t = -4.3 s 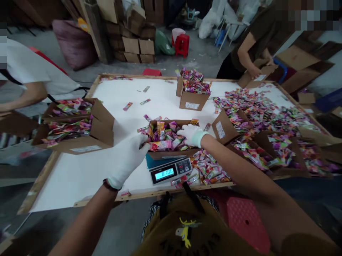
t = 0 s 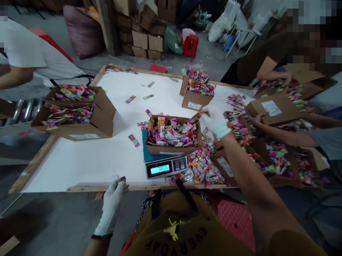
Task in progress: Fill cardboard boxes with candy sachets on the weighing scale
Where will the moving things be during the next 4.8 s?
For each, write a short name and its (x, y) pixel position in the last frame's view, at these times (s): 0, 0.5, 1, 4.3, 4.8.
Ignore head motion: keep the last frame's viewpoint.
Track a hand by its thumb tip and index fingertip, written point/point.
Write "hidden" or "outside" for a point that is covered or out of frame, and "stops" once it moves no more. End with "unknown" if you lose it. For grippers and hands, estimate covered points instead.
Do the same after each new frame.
open cardboard box of candy sachets: (173, 134) (173, 134) (172, 135) hidden (143, 123)
open cardboard box of candy sachets: (240, 165) (240, 165) (240, 165) (251, 164) (202, 135)
right hand: (201, 114)/(200, 114) (195, 120)/(196, 120) (189, 126)/(189, 128) (257, 186)/(251, 183) (203, 157)/(201, 157)

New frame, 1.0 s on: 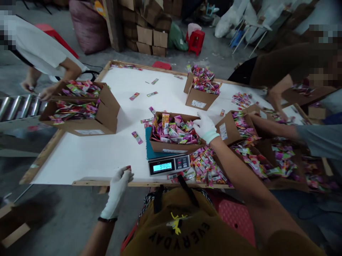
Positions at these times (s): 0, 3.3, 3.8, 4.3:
open cardboard box of candy sachets: (175, 133) hidden (147, 120) (147, 120)
open cardboard box of candy sachets: (250, 164) (255, 166) (208, 134) (172, 128)
left hand: (131, 166)/(130, 164) (232, 148)/(230, 153) unknown
right hand: (193, 125)/(192, 127) (261, 188)/(255, 185) (207, 157)/(204, 157) (181, 140)/(177, 131)

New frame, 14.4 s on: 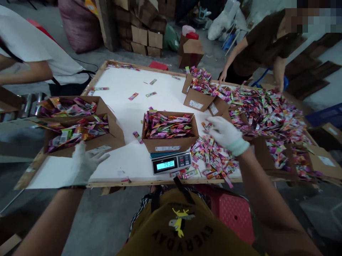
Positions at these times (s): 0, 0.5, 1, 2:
right hand: (208, 130)/(203, 119) (192, 121)/(188, 120) (227, 133)/(225, 127) unknown

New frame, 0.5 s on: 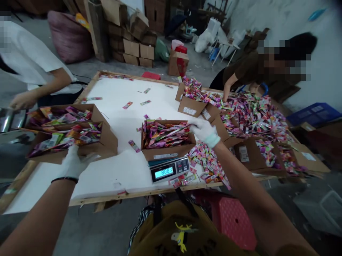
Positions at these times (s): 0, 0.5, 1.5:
right hand: (188, 127)/(185, 127) (222, 137)/(220, 131) unknown

